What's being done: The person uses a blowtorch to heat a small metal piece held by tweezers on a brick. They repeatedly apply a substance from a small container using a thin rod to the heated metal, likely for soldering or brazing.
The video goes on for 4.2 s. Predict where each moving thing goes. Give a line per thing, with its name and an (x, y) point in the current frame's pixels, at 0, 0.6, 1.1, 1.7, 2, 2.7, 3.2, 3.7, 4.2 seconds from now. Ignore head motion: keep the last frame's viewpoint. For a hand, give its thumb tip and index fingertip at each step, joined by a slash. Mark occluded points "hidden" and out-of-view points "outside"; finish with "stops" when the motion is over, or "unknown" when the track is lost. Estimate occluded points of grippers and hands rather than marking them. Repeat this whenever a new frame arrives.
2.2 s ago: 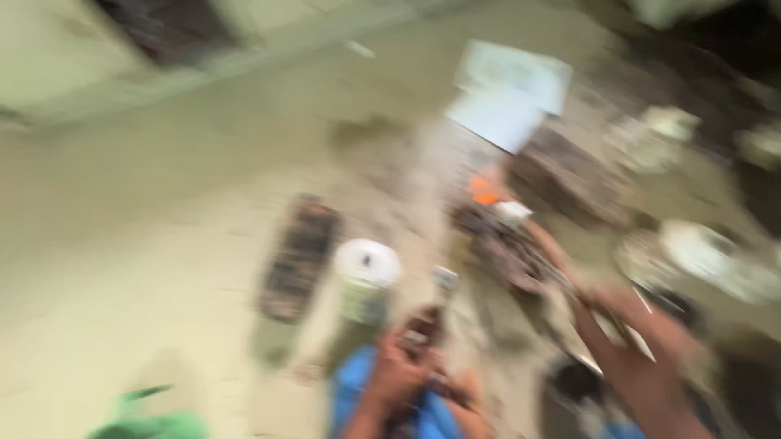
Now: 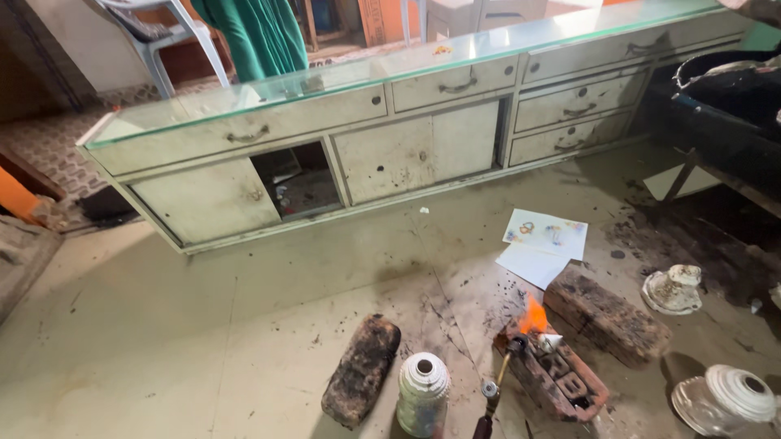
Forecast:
blowtorch with brown handle and brass neck: (491, 393) (495, 409) (521, 423) (556, 430) (544, 422) (539, 422) (527, 427) (527, 420) (528, 418)
right hand: outside/(492, 409) outside/(482, 414) (511, 434)/(519, 411) (556, 411)/(555, 402) (542, 413)/(541, 404) (520, 415)/(537, 397) (526, 431)/(533, 394) (524, 422)/(531, 386) (527, 416)/(533, 384)

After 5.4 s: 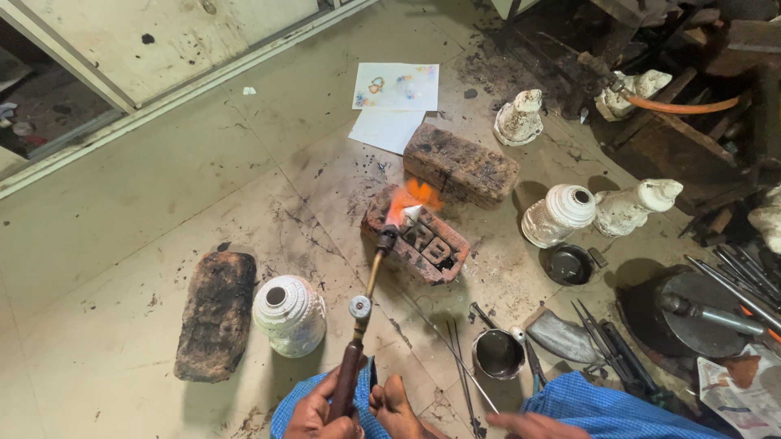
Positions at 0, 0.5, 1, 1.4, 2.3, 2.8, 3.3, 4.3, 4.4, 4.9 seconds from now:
long thin metal rod: (466, 370) (431, 311) (353, 182) (355, 186) (534, 224) (502, 224) (481, 221) stops
left hand: (350, 423)/(358, 359) (345, 417)/(360, 350) (335, 411)/(350, 354) (335, 420)/(345, 355) (322, 430)/(341, 360) (325, 432)/(347, 360) stops
right hand: (504, 438)/(492, 398) (363, 325)/(380, 275) (346, 305)/(352, 281) (348, 304)/(352, 282) (594, 312)/(589, 274) (591, 277)/(581, 258) (572, 258)/(566, 245) stops

